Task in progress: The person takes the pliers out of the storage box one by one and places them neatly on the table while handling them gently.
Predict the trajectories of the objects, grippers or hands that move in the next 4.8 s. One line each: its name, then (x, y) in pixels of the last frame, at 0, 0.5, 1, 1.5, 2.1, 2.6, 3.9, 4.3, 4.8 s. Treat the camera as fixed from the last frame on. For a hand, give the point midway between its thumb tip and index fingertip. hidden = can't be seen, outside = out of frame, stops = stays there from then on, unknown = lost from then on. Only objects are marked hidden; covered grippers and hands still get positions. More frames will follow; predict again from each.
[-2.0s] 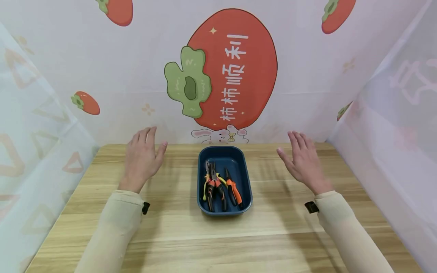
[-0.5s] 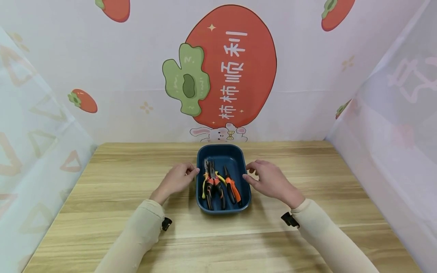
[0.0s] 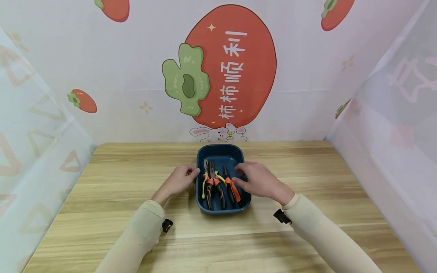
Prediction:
orange-handled needle-nose pliers: (229, 183) (229, 183) (228, 182) (227, 181) (226, 182) (226, 181) (233, 170) (243, 163) (254, 159)
right hand: (231, 177) (224, 182) (224, 191) (222, 186) (222, 190) (221, 186) (226, 175) (237, 165) (249, 160)

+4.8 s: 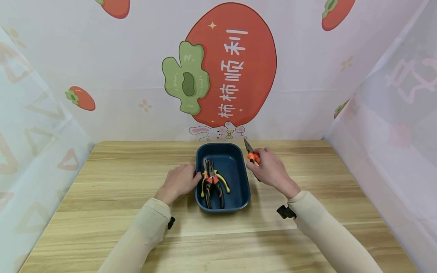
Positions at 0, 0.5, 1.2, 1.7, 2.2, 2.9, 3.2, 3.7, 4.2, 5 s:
orange-handled needle-nose pliers: (254, 158) (264, 158) (261, 161) (259, 160) stops
right hand: (248, 159) (258, 161) (257, 164) (255, 164) (254, 163) (254, 163) (254, 162) (254, 161) (254, 159) (245, 164)

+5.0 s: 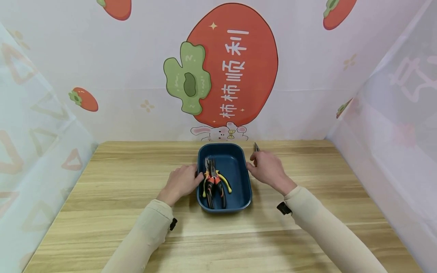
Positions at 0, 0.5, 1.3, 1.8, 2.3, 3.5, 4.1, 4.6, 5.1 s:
right hand: (246, 164) (232, 175) (218, 188) (211, 193) (210, 193) (215, 188) (218, 183) (216, 187) (215, 188)

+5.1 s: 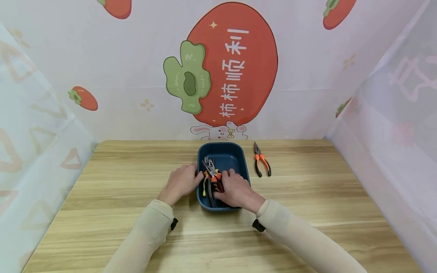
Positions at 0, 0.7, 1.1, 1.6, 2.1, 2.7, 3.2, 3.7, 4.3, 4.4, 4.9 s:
needle-nose pliers with black striped handles: (216, 180) (216, 177) (222, 169) (231, 163) (239, 160) (249, 158) (257, 155) (264, 153) (273, 152) (273, 152) (278, 155)
right hand: (215, 187) (216, 184) (220, 176) (230, 170) (237, 167) (247, 165) (255, 163) (263, 161) (270, 162) (271, 162) (276, 164)

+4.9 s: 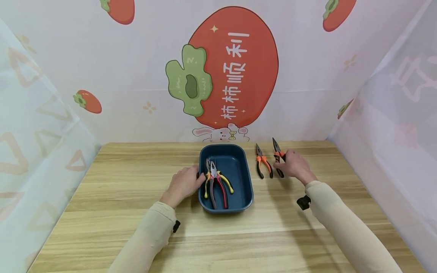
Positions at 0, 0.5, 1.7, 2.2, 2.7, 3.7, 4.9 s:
right hand: (278, 166) (279, 168) (277, 167) (278, 168) (280, 167) (268, 166) (237, 173)

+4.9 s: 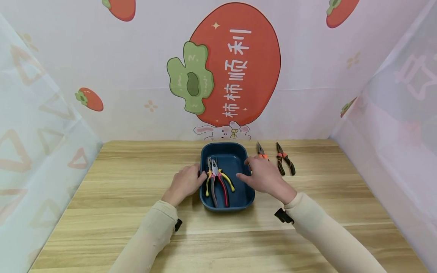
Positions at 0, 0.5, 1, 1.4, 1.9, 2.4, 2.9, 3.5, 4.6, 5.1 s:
red and gray combination pliers: (216, 179) (216, 179) (216, 179) (216, 179) (216, 178) (216, 178) (219, 176) (219, 175) (222, 169) (225, 167)
right hand: (239, 171) (226, 176) (219, 182) (215, 185) (209, 187) (210, 188) (215, 186) (217, 183) (219, 177) (222, 175)

